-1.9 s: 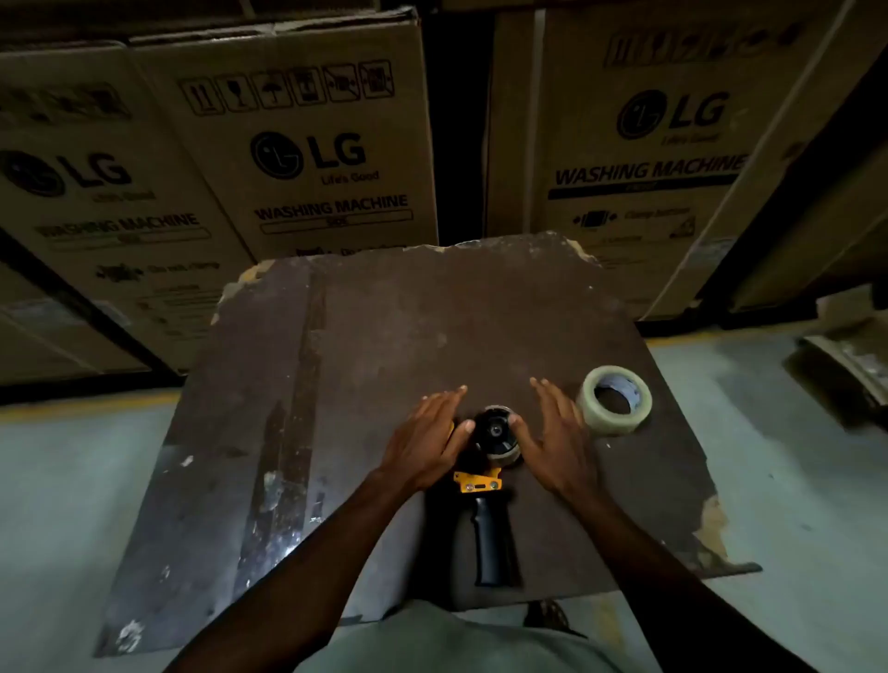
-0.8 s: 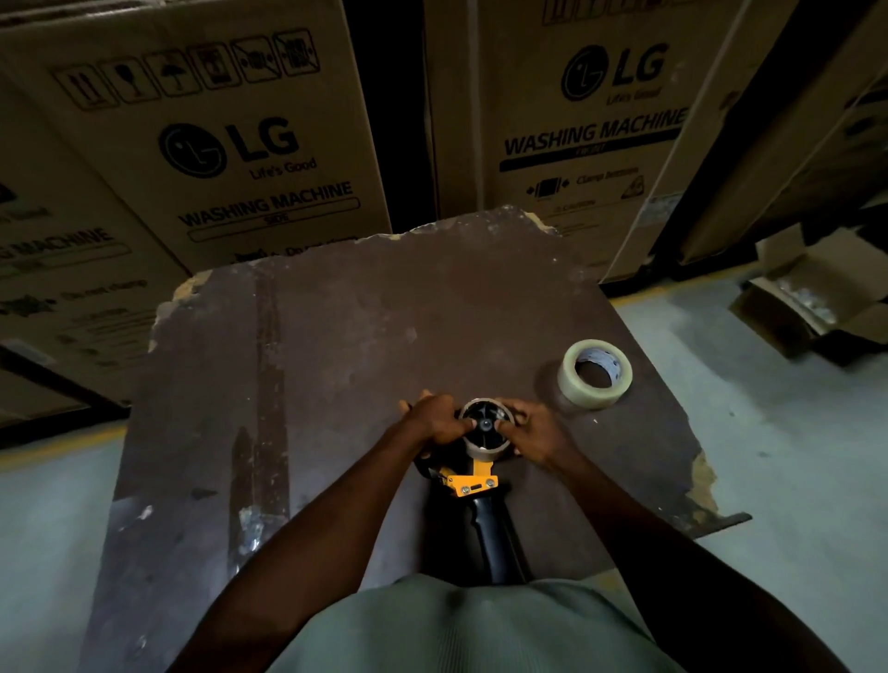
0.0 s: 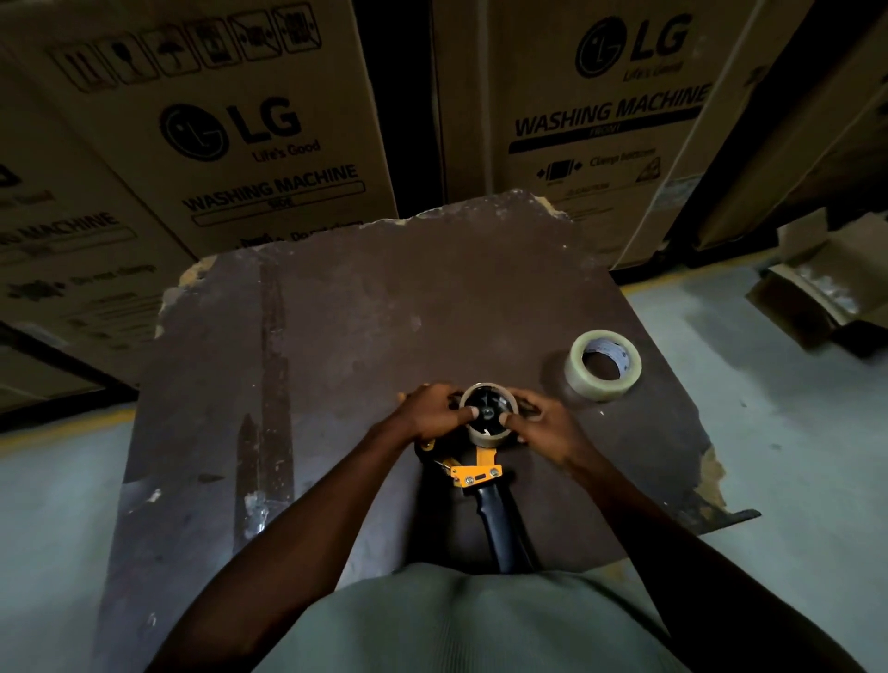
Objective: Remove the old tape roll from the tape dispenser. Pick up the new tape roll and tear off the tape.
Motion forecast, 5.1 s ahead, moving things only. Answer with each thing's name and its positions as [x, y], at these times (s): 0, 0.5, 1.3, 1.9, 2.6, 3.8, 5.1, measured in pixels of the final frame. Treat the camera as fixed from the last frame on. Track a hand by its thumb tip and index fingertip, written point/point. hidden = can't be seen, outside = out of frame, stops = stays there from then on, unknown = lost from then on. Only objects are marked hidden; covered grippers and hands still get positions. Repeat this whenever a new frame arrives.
orange and black tape dispenser: [477, 470] [476, 472] [478, 471] [477, 472] [481, 474] [480, 472] [476, 397]
nearly empty tape roll: [488, 413] [485, 413] [487, 409] [487, 408] [539, 413] [679, 468] [685, 471]
left hand: [478, 411]/[471, 404] [475, 439]/[474, 392] [480, 430]/[478, 381] [481, 430]/[479, 379] [458, 423]/[451, 381] [449, 422]/[428, 375] [429, 344]/[397, 311]
right hand: [504, 421]/[501, 393] [492, 455]/[497, 393] [497, 444]/[499, 388] [498, 444]/[501, 386] [530, 448]/[555, 393] [618, 487]/[655, 450] [469, 436]/[472, 440]

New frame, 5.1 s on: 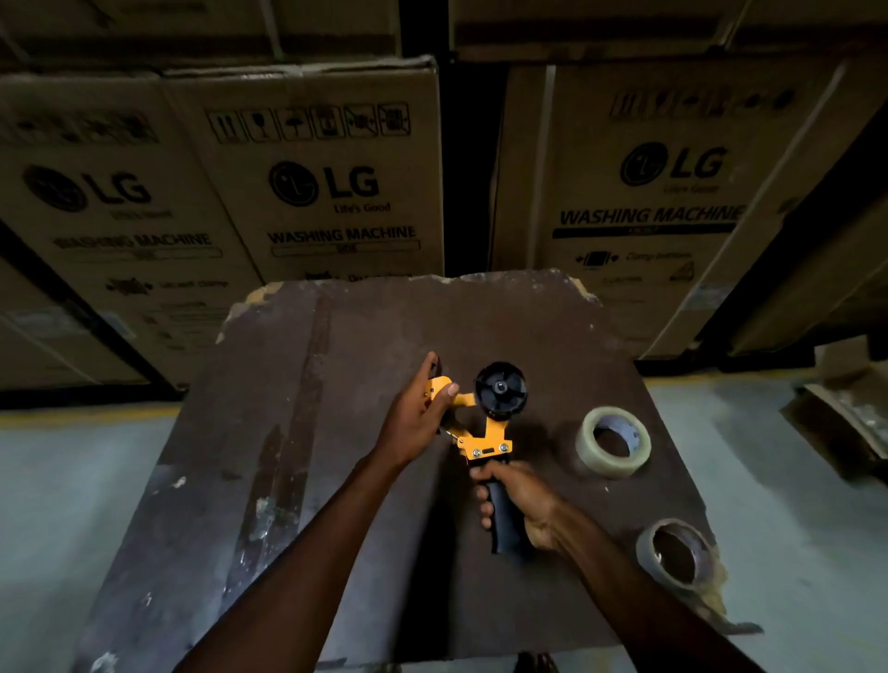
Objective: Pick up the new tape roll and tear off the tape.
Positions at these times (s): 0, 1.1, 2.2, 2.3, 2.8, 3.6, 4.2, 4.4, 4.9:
orange and black tape dispenser: [486, 443] [500, 189] [515, 218] [511, 241] [486, 387] [473, 485] [475, 490] stops
left hand: [452, 386]/[430, 354] [454, 167]/[460, 167] [471, 234]/[448, 223] [461, 252]/[445, 236] [437, 381]/[437, 368] [433, 467]/[433, 455] [446, 470]/[438, 447] [464, 461]/[449, 439] [531, 433]/[521, 395]
right hand: [473, 478]/[475, 481] [484, 230]/[484, 238] [491, 260]/[493, 266] [488, 279]/[489, 286] [468, 418]/[465, 425] [465, 520]/[469, 528] [467, 510]/[480, 530] [492, 488]/[505, 491] [549, 445]/[581, 407]

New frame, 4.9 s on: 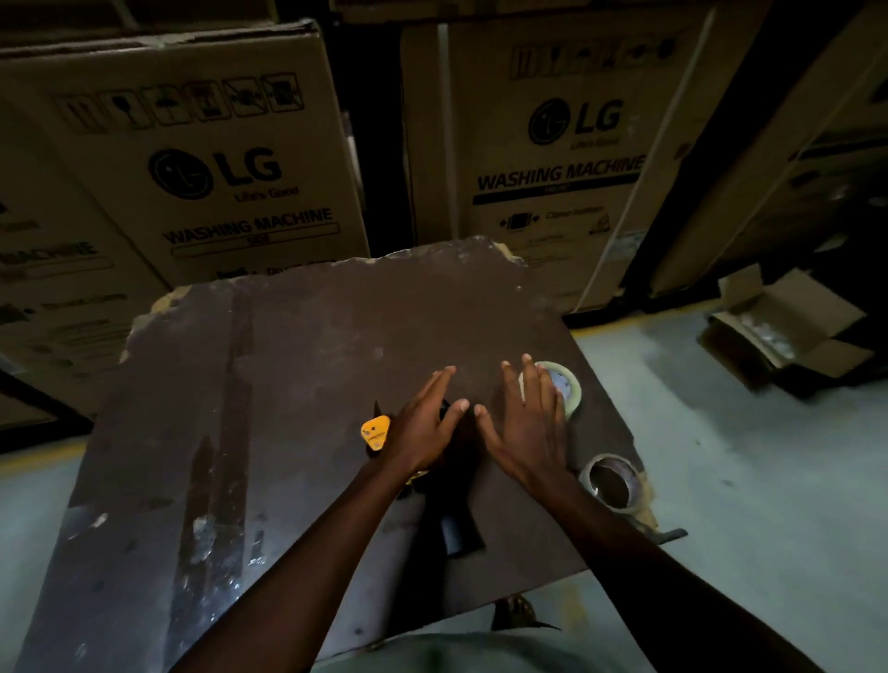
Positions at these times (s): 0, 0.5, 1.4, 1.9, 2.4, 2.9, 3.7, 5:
full roll of clear tape: [552, 390] [553, 381] [554, 373] [522, 368] [498, 361] [487, 349] [470, 332] [464, 372]
left hand: [463, 399]/[451, 364] [529, 397]/[519, 365] [531, 381]/[514, 348] [534, 411]/[486, 327] [505, 378]/[468, 309] [485, 336]/[455, 286] [460, 312]/[444, 269] [443, 309]/[436, 319]
right hand: [483, 408]/[509, 366] [540, 400]/[568, 355] [540, 389]/[566, 348] [521, 337]/[491, 365] [505, 342]/[480, 357] [490, 353]/[483, 305] [475, 341]/[465, 284] [457, 349]/[440, 309]

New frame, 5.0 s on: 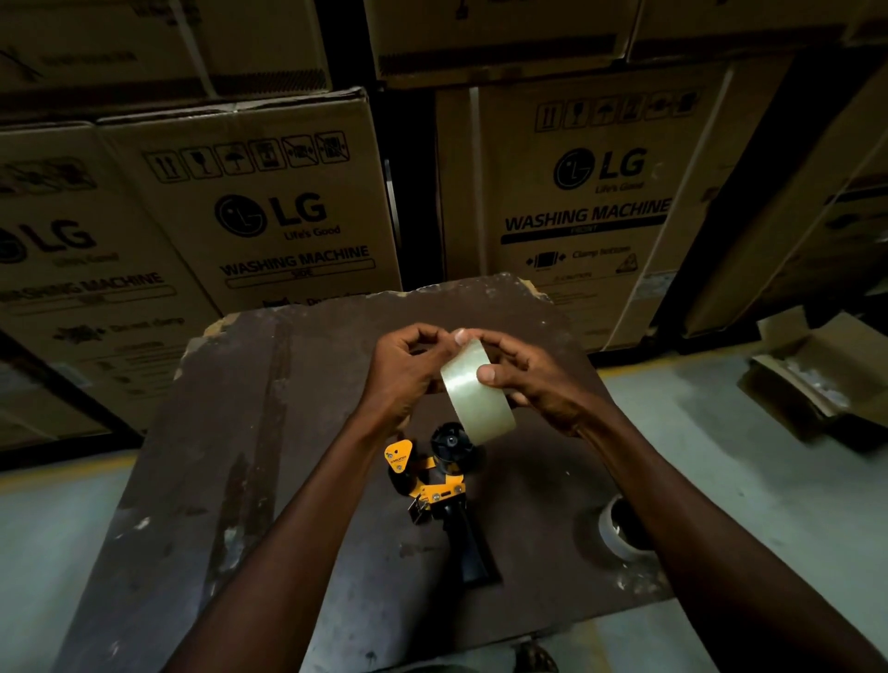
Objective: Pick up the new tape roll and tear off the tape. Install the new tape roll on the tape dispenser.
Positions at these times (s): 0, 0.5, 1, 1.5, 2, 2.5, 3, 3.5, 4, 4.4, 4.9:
full roll of clear tape: [477, 391] [489, 392] [476, 389] [483, 390] [490, 388] [472, 395] [462, 396] [461, 408] [453, 422] [446, 430] [442, 431]
left hand: [464, 336]/[457, 346] [466, 358]/[461, 355] [441, 347]/[436, 357] [421, 342]/[428, 350] [404, 339]/[412, 343] [406, 353]/[403, 355] [379, 357]/[386, 365] [405, 381]/[405, 372] [437, 451]/[426, 404] [438, 460]/[425, 413] [435, 460]/[420, 415]
right hand: [474, 373]/[461, 336] [483, 368]/[467, 333] [460, 378]/[472, 326] [484, 395]/[464, 329] [496, 400]/[459, 330] [477, 418]/[441, 334] [468, 425]/[433, 335] [466, 441]/[442, 355] [458, 460]/[438, 378] [451, 464]/[433, 385] [444, 469]/[430, 389]

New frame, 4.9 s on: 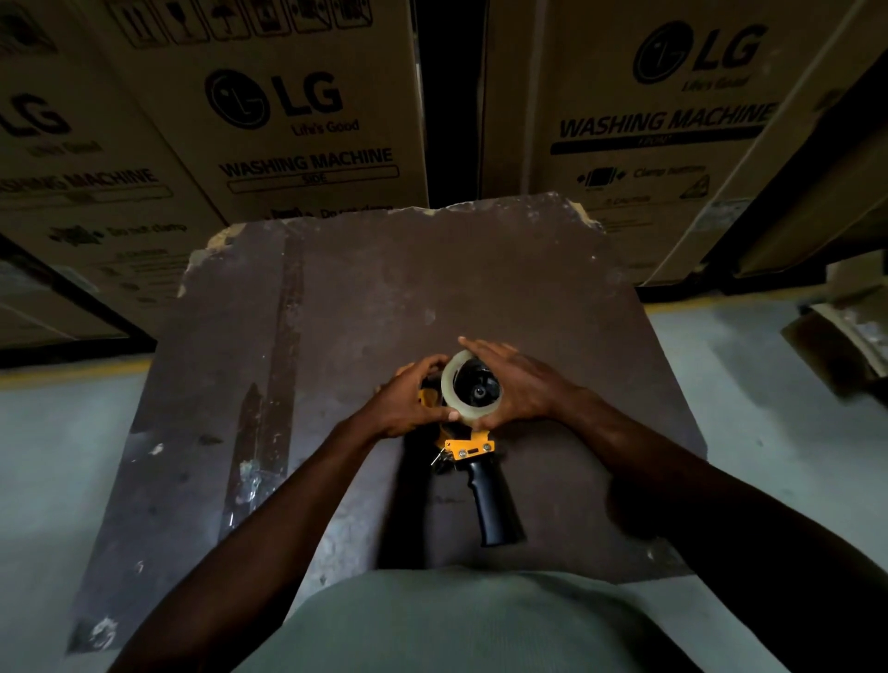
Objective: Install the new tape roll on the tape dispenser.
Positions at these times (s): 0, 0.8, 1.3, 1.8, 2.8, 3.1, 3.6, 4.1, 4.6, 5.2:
full roll of clear tape: [473, 384] [482, 381] [480, 383] [485, 380] [487, 391] [488, 389] [486, 402] stops
left hand: [464, 418]/[448, 362] [469, 408]/[456, 355] [468, 410]/[459, 364] [472, 408]/[460, 364] [481, 426]/[461, 355] [486, 421]/[461, 355] [482, 438]/[464, 368] [483, 437]/[463, 367] [477, 430]/[462, 367] [475, 432]/[459, 371]
right hand: [473, 427]/[462, 335] [487, 418]/[489, 340] [482, 419]/[475, 342] [487, 421]/[479, 345] [508, 388]/[502, 386] [506, 381]/[497, 383] [507, 398]/[499, 389] [503, 404]/[505, 377] [496, 435]/[489, 362] [496, 436]/[488, 363]

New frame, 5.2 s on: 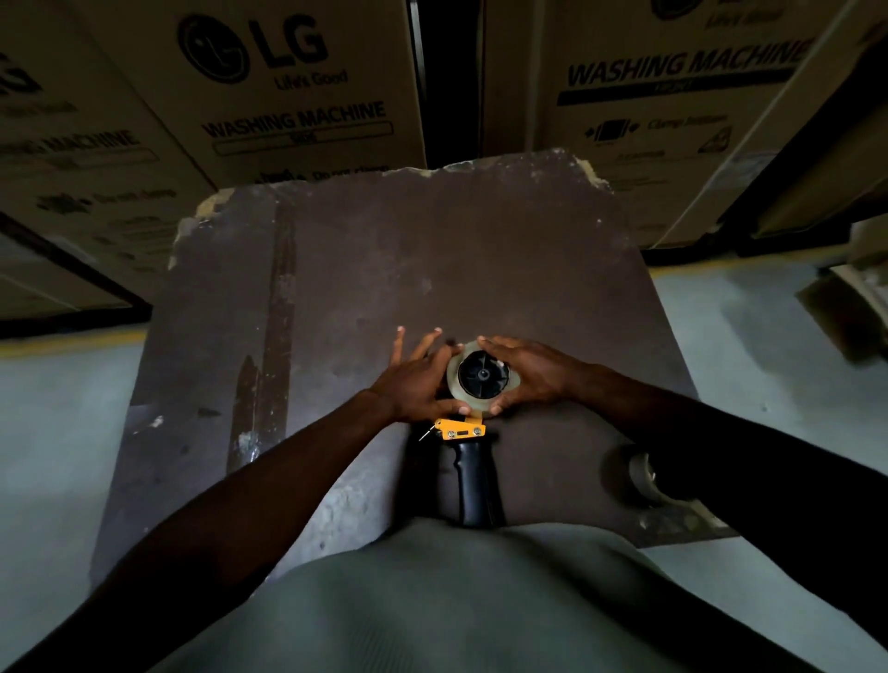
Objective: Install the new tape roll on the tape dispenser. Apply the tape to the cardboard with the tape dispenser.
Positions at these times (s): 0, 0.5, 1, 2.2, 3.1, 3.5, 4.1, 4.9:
orange and black tape dispenser: [461, 427] [461, 427] [460, 426] [461, 433] [477, 427] stops
left hand: [470, 405]/[455, 343] [455, 410]/[450, 373] [443, 409]/[441, 401] [431, 433]/[427, 432] [382, 432]/[375, 434] [382, 396]/[380, 396] [411, 380]/[414, 381] [433, 398]/[434, 395]
right hand: [491, 409]/[485, 335] [487, 410]/[486, 335] [488, 408]/[485, 334] [446, 471]/[453, 481] [476, 463]/[478, 470] [482, 466]/[484, 472] stops

